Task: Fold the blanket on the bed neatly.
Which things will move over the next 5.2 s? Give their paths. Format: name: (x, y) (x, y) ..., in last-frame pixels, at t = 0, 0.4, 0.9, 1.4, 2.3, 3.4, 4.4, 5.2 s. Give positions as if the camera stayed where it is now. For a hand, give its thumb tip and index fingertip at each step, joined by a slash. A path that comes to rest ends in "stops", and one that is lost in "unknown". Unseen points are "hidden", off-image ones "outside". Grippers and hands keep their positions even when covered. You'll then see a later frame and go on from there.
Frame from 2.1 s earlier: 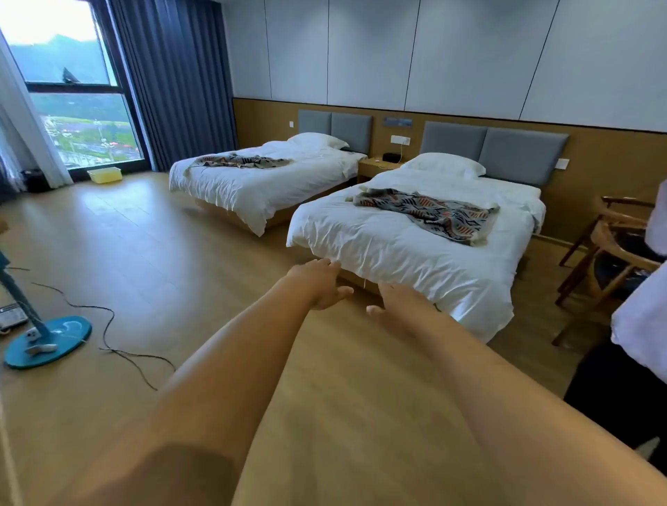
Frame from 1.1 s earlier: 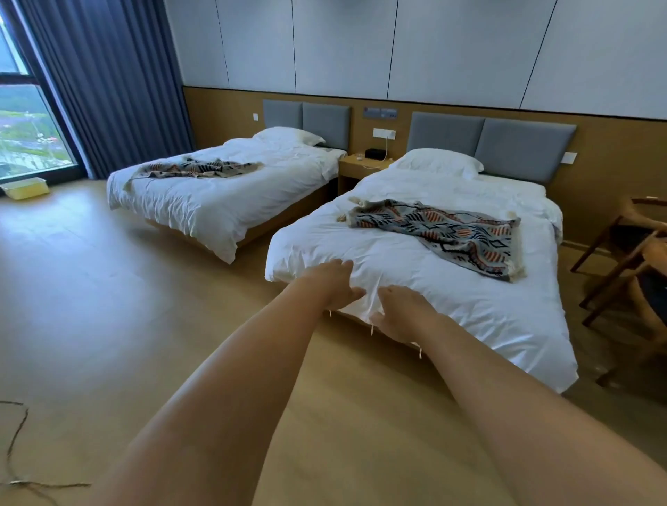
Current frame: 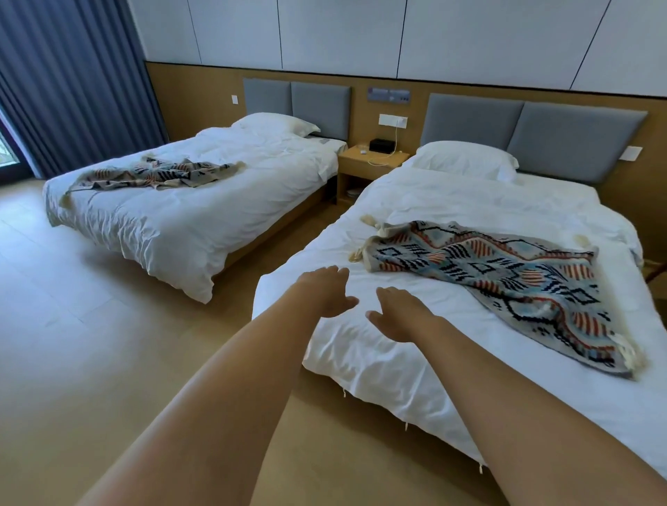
patterned knit blanket with tassels: (498, 280) (498, 280) (498, 280) (498, 280) (476, 279) (435, 245) (443, 246) (410, 226)
left hand: (357, 297)/(346, 267) (334, 221)/(334, 212) (341, 199)/(344, 194) (362, 206)/(367, 203) (379, 234)/(389, 231) (376, 209)/(383, 205) (369, 241)/(372, 246) (315, 257)/(322, 255)
right hand: (367, 309)/(379, 296) (338, 239)/(352, 237) (347, 207)/(354, 210) (369, 211)/(375, 215) (380, 240)/(395, 237) (363, 214)/(371, 211) (376, 255)/(380, 258) (322, 254)/(326, 257)

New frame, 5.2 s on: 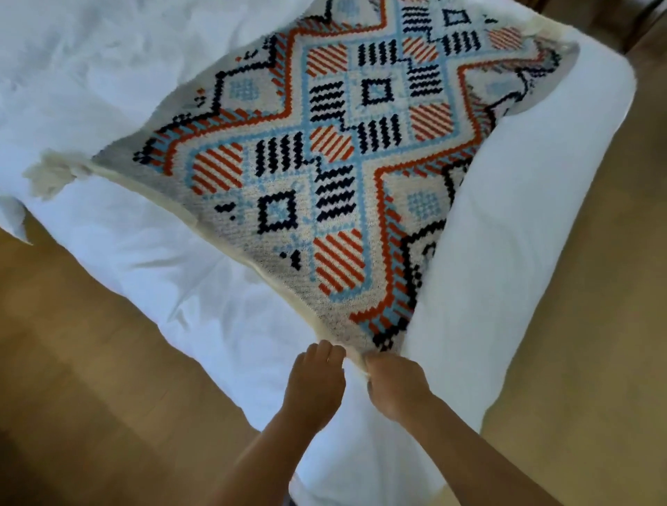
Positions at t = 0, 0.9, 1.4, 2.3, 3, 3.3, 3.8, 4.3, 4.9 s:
patterned knit blanket with tassels: (360, 120) (365, 156) (412, 152) (413, 87) (426, 60) (433, 61) (483, 59) (474, 75) (472, 92)
left hand: (340, 388)/(342, 366) (399, 464)/(403, 480) (414, 391)/(401, 366) (479, 207)/(476, 188) (449, 167)/(429, 149) (454, 164)/(442, 158) (515, 205)/(501, 190) (481, 244)/(465, 240) (475, 284)/(457, 277)
right hand: (369, 369)/(365, 357) (422, 366)/(432, 386) (440, 376)/(441, 380) (530, 189)/(524, 196) (485, 111)/(474, 108) (482, 115)/(479, 118) (543, 145)/(533, 142) (519, 188)/(507, 188) (506, 220)/(500, 223)

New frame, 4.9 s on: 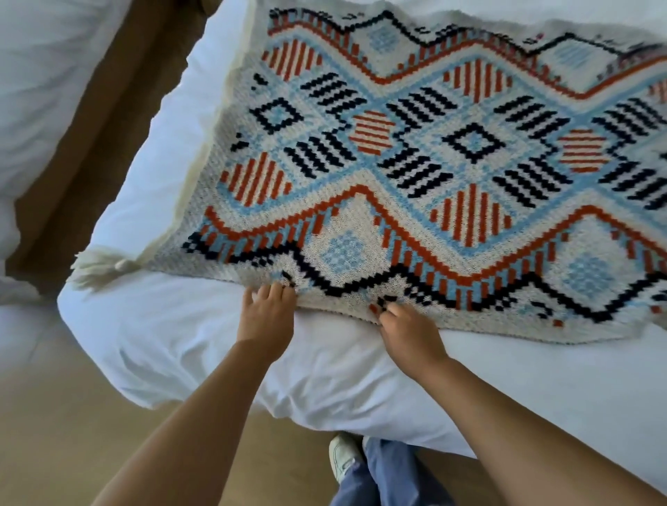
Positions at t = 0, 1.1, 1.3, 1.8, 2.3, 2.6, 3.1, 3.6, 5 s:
patterned knit blanket with tassels: (459, 151) (662, 136) outside outside outside outside outside (540, 152) (233, 102)
left hand: (280, 303)/(287, 288) outside outside outside outside outside outside (495, 313)/(504, 310) (143, 251)/(144, 257)
right hand: (385, 321)/(382, 320) outside outside outside outside outside outside (580, 209)/(585, 229) (199, 167)/(197, 184)

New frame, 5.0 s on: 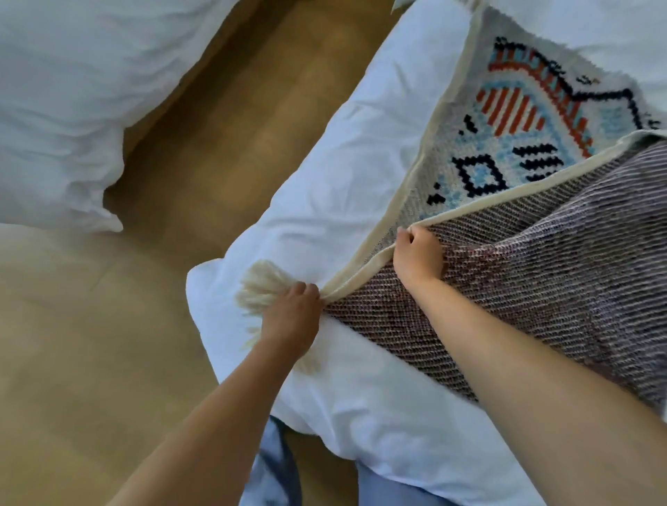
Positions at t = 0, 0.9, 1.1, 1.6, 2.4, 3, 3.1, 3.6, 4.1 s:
patterned knit blanket with tassels: (542, 224) (510, 235) (516, 225) (514, 176) (540, 204) (567, 200) (566, 195) (568, 160) (558, 114)
left hand: (319, 294)/(313, 296) (327, 217)/(340, 219) (344, 198)/(354, 202) (387, 128)/(397, 140) (553, 121)/(570, 138) (618, 141)/(632, 142) (620, 134)/(624, 135) (549, 45)/(554, 45) outside/(477, 4)
right hand: (404, 225)/(404, 248) (358, 235)/(357, 247) (372, 222)/(370, 232) (421, 181)/(419, 190) (535, 155)/(542, 166) (585, 165)/(575, 176) (580, 164)/(571, 173) (514, 98)/(521, 102) (463, 66)/(465, 70)

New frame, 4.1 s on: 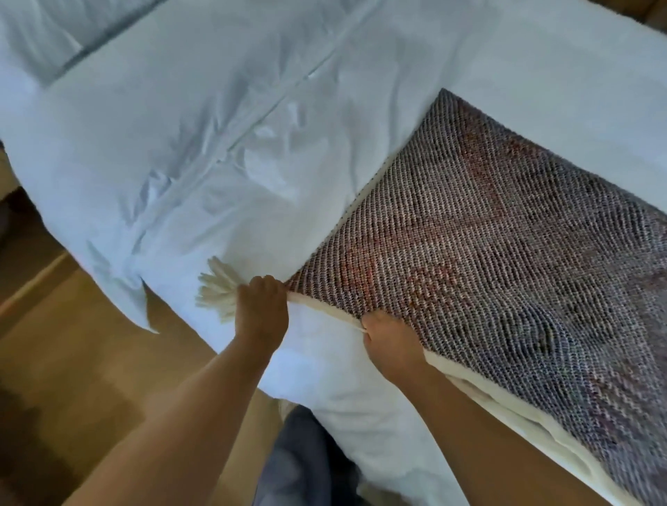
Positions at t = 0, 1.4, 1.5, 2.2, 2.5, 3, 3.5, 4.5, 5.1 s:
patterned knit blanket with tassels: (505, 271) (500, 279) (497, 278) (470, 276) (450, 268) (481, 272) (484, 269) (445, 269) (452, 252)
left hand: (274, 296)/(275, 286) (420, 365)/(444, 337) (429, 376)/(445, 354) (542, 463)/(533, 414) outside/(589, 485) outside outside (385, 215)/(371, 224) (330, 304)/(317, 293)
right hand: (371, 326)/(364, 317) (477, 430)/(487, 400) (500, 442)/(506, 406) (582, 432)/(590, 440) outside outside outside (337, 268)/(345, 277) (302, 310)/(310, 318)

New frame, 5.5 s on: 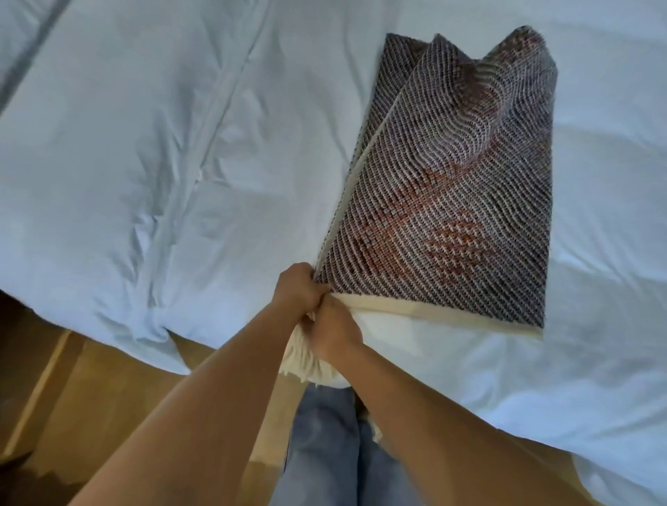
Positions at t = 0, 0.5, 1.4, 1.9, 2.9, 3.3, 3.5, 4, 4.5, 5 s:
patterned knit blanket with tassels: (448, 188) (456, 187) (443, 190) (444, 173) (436, 194) stops
left hand: (329, 282)/(314, 288) (358, 231)/(336, 226) (446, 60)/(432, 59) (384, 52)/(382, 57) (432, 98)/(427, 74) (435, 88)/(423, 60) (425, 144)/(414, 117) (419, 214)/(403, 184) (400, 220)/(375, 191) (456, 112)/(450, 87)
right hand: (301, 309)/(315, 299) (368, 255)/(370, 258) (422, 100)/(424, 104) (442, 67)/(451, 57) (439, 104)/(446, 87) (474, 96)/(499, 78) (445, 150)/(450, 133) (433, 221)/(442, 194) (462, 228)/(476, 202) (472, 130)/(485, 105)

